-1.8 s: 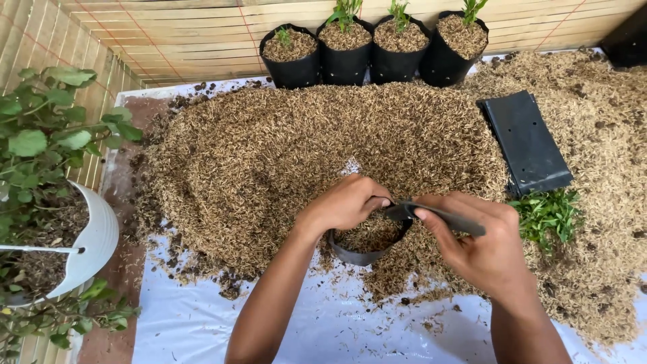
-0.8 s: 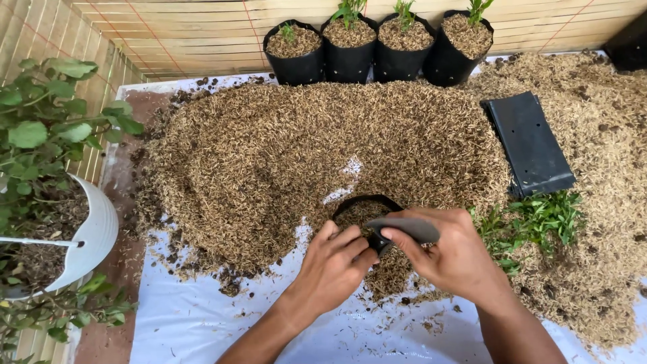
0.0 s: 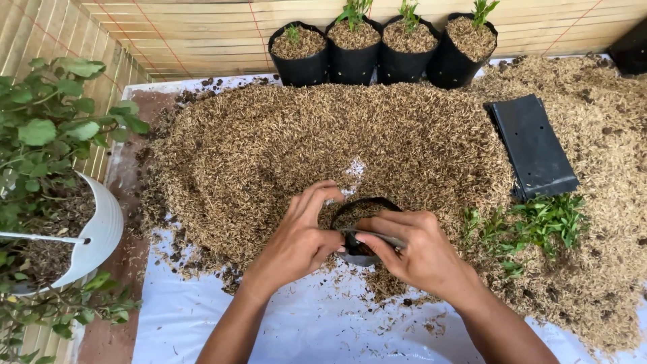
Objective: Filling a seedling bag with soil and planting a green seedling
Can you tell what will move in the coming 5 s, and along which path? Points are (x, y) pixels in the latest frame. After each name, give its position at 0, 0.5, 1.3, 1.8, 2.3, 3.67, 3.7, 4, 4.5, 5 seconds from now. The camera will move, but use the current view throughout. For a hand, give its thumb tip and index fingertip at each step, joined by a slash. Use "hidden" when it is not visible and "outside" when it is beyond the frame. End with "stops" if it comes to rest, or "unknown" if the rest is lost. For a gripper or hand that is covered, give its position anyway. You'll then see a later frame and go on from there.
black garden trowel: (372, 238) (392, 219) (403, 216) (387, 213) (401, 213) (429, 146) (443, 129) (397, 123) (364, 125) (388, 143)
left hand: (333, 247)/(334, 254) (370, 284)/(353, 185) (307, 244)/(349, 191) (308, 202)/(374, 191) (324, 183)/(386, 195) (327, 180)/(363, 188) (329, 179)/(356, 185) (318, 207)/(310, 193) (321, 202)/(285, 169) (324, 217)/(289, 173)
right hand: (359, 235)/(355, 233) (379, 218)/(376, 222) (391, 216)/(390, 217) (377, 213)/(376, 215) (392, 213)/(391, 215) (388, 186)/(389, 164) (398, 171)/(401, 148) (411, 139)/(417, 130) (377, 137)/(382, 133) (407, 148)/(410, 145)

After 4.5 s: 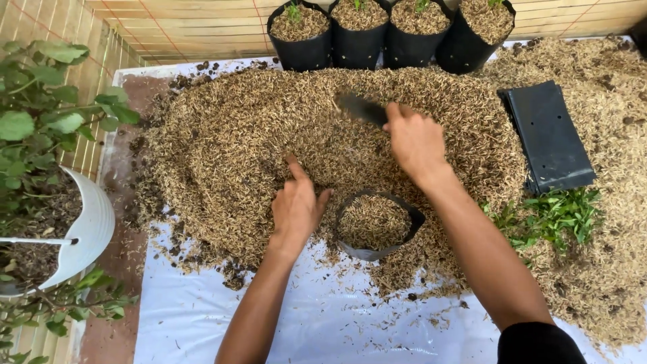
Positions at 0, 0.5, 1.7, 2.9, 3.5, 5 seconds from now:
black garden trowel: (372, 112) (398, 131) (410, 191) (435, 146) (365, 166) (431, 155)
left hand: (327, 194)/(289, 159) (330, 210)/(292, 163) (341, 177)/(345, 177) (333, 205)/(296, 148) (323, 190)/(344, 154) (358, 208)/(359, 192)
right hand: (386, 125)/(391, 121) (419, 138)/(421, 134) (427, 199)/(425, 189) (454, 156)/(462, 155) (379, 176)/(372, 168) (449, 175)/(447, 157)

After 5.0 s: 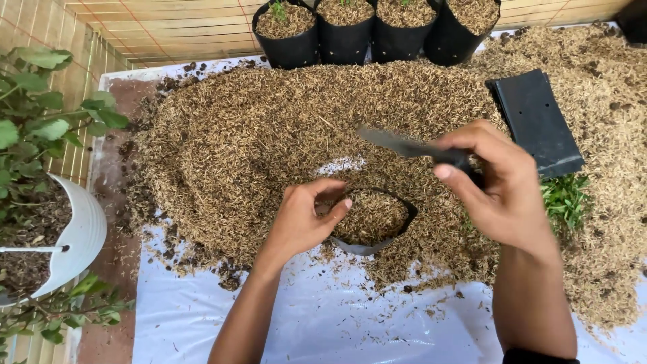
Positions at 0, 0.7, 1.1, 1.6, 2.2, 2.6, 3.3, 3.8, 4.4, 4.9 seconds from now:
black garden trowel: (417, 150) (364, 233) (415, 194) (402, 198) (447, 194) (388, 229) (393, 201) (381, 115) (335, 156) (395, 159)
left hand: (349, 205)/(349, 189) (329, 213)/(333, 220) (342, 207)/(355, 207) (346, 200)/(357, 204) (371, 242)/(358, 222) (371, 251)/(367, 247) (311, 218)/(355, 188) (319, 201)/(332, 190) (317, 186)/(301, 159) (315, 175)/(315, 179)
right hand: (435, 170)/(432, 151) (358, 224)/(344, 227) (387, 190)/(381, 189) (381, 194)/(375, 195) (408, 201)/(405, 194) (378, 226)/(366, 222) (376, 208)/(371, 200) (395, 133)/(391, 120) (340, 157)/(328, 149) (428, 156)/(388, 136)

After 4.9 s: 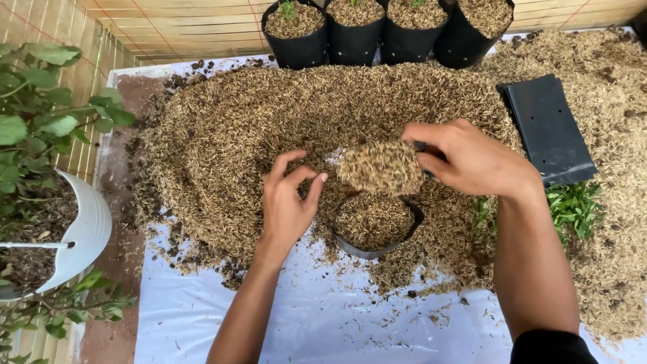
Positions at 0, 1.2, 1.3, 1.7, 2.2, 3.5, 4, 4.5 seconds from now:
black garden trowel: (402, 164) (366, 166) stops
leafy green seedling: hidden (482, 216) (482, 216) (482, 216) (478, 220) (473, 225) (474, 233) (394, 197)
left hand: (321, 178)/(321, 181) (383, 222)/(374, 228) (383, 223)/(374, 230) (388, 233)/(387, 227) (466, 248)/(465, 248) (479, 244)/(478, 234) (485, 243)/(489, 237) (431, 221)/(430, 211)
right hand: (436, 162)/(396, 140) (523, 204)/(513, 212) (506, 238)/(499, 237) (483, 235)/(484, 233) (477, 245)/(478, 239) (480, 249)/(479, 240) (480, 252)/(480, 252) (444, 242)/(443, 221)

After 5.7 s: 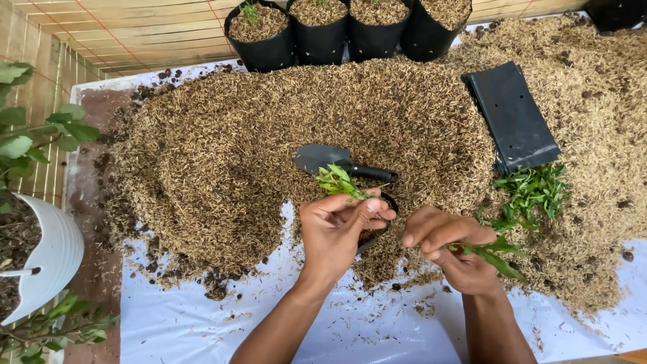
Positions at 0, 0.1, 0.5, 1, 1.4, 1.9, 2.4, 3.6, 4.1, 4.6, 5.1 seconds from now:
leafy green seedling: (344, 185) (343, 185) (379, 185) (398, 193) (518, 151) (416, 162) (404, 153) (364, 210) (349, 238) (346, 207) (347, 206)
slender green seedling: (487, 253) (487, 252) (456, 195) (440, 194) hidden hidden hidden hidden hidden hidden hidden
left hand: (378, 202)/(381, 194) (377, 202)/(380, 193) (393, 214)/(390, 207) (399, 223)/(396, 213) (456, 242)/(458, 242) (456, 220)/(464, 209) (351, 234)/(348, 226) (344, 231)/(342, 227) (325, 237)/(337, 226) (343, 219)/(344, 214) (344, 218)/(341, 218)
right hand: (424, 250)/(426, 253) (423, 250)/(426, 254) (414, 221)/(411, 216) (418, 232)/(418, 221) (479, 192)/(489, 178) (392, 192)/(397, 189) (389, 186)/(390, 181) (368, 210)/(360, 210) (357, 225)/(348, 225) (355, 225)/(355, 216) (364, 247)/(367, 208)

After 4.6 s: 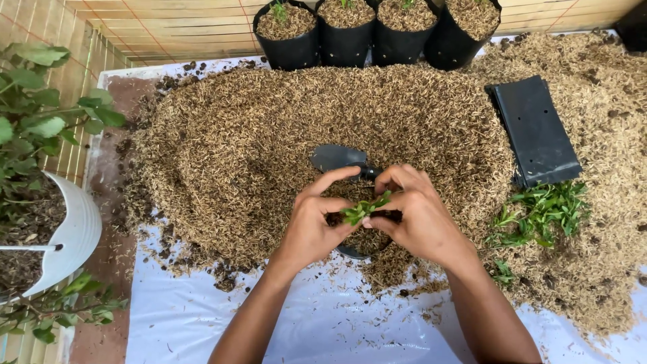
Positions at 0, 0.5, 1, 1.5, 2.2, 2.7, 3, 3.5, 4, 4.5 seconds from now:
black garden trowel: (354, 164) (354, 164) (354, 164) (354, 164) (354, 164) (354, 164) (354, 164) (354, 164) (354, 164) (343, 148)
leafy green seedling: (363, 210) (364, 210) (367, 219) (353, 221) (367, 212) (365, 206) (373, 213) (379, 213) stops
left hand: (359, 222)/(361, 217) (361, 220)/(358, 220) (367, 227)/(366, 222) (346, 235)/(345, 223) (363, 235)/(353, 225) (361, 222)/(358, 218) (366, 227)/(363, 223) (348, 237)/(346, 223) (331, 199)/(333, 207) (316, 201)/(273, 153)
right hand: (370, 229)/(371, 220) (378, 252)/(383, 213) (354, 242)/(363, 225) (379, 234)/(374, 223) (378, 234)/(388, 231) (377, 229)/(375, 225) (381, 233)/(376, 217) (394, 237)/(389, 213) (400, 182)/(391, 174) (364, 158)/(360, 148)

